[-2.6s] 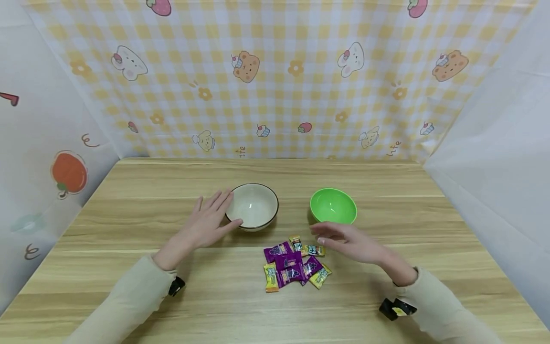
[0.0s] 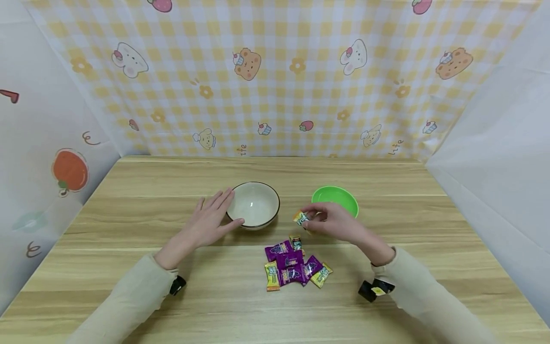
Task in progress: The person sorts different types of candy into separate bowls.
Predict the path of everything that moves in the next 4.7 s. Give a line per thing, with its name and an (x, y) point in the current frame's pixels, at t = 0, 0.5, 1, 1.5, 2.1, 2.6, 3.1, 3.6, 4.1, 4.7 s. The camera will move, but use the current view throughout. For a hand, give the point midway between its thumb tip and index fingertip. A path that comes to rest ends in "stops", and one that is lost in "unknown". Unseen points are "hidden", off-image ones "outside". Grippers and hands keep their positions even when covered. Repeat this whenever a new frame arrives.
yellow candy packet: (302, 220) (281, 207) (268, 197) (249, 212) stops
right hand: (299, 220) (278, 208) (263, 197) (261, 195) (275, 201) (291, 224) (294, 236) (289, 238) stops

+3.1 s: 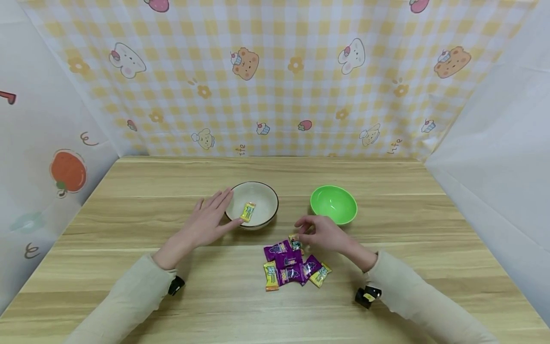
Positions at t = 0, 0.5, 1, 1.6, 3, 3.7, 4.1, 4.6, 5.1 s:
yellow candy packet: (296, 244) (295, 243) (294, 239) (293, 239) (298, 209) (269, 201) (257, 214) stops
right hand: (293, 236) (288, 238) (286, 242) (287, 241) (288, 208) (261, 200) (258, 195) (267, 195) (287, 222)

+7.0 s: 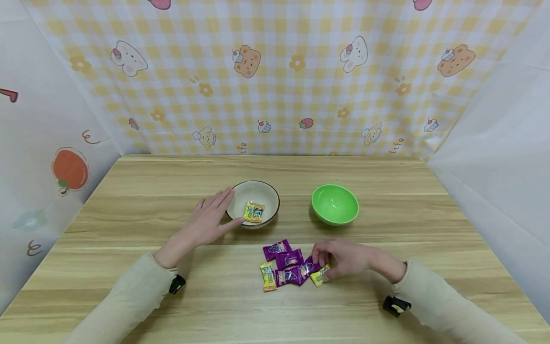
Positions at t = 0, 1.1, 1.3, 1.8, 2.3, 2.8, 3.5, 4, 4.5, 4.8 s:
yellow candy packet: (321, 275) (324, 257) (323, 250) (323, 224) (312, 209) (289, 199) (267, 193) (252, 212) stops
right hand: (317, 275) (320, 258) (319, 250) (319, 222) (306, 206) (283, 196) (262, 190) (265, 190) (269, 213) (267, 238)

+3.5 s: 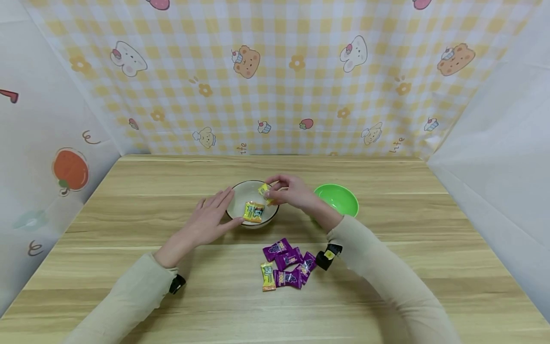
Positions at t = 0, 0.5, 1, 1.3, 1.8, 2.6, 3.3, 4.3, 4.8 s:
yellow candy packet: (267, 193) (252, 212) stops
yellow candy packet: (268, 276) (268, 276) (268, 276) (268, 276) (268, 276) (267, 277) (258, 282) (261, 275) (258, 275)
right hand: (262, 190) (265, 190) (269, 213) (267, 238) (264, 259) (260, 274) (261, 277) stops

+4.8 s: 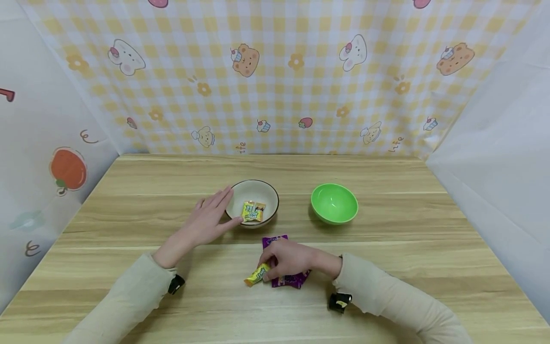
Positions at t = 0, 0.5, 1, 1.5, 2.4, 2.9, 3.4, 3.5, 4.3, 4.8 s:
yellow candy packet: (258, 275) (260, 262) (270, 230) (275, 198) (242, 209) stops
right hand: (258, 280) (263, 268) (274, 236) (277, 203) (261, 189) (268, 184) (293, 188) (299, 190) (337, 199) (340, 204)

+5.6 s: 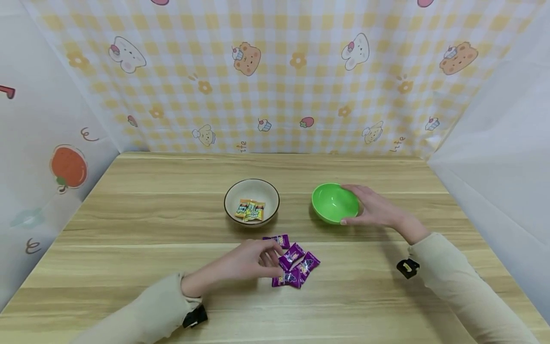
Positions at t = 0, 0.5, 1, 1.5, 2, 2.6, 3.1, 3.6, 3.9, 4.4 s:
purple candy packet: (287, 278) (289, 279) (288, 280) (289, 280) (292, 270) (301, 242) (307, 230) (312, 217) (316, 209) (325, 201)
left hand: (280, 268) (285, 277) (285, 284) (287, 285) (293, 272) (302, 243) (308, 231) (313, 218) (317, 210) (328, 201)

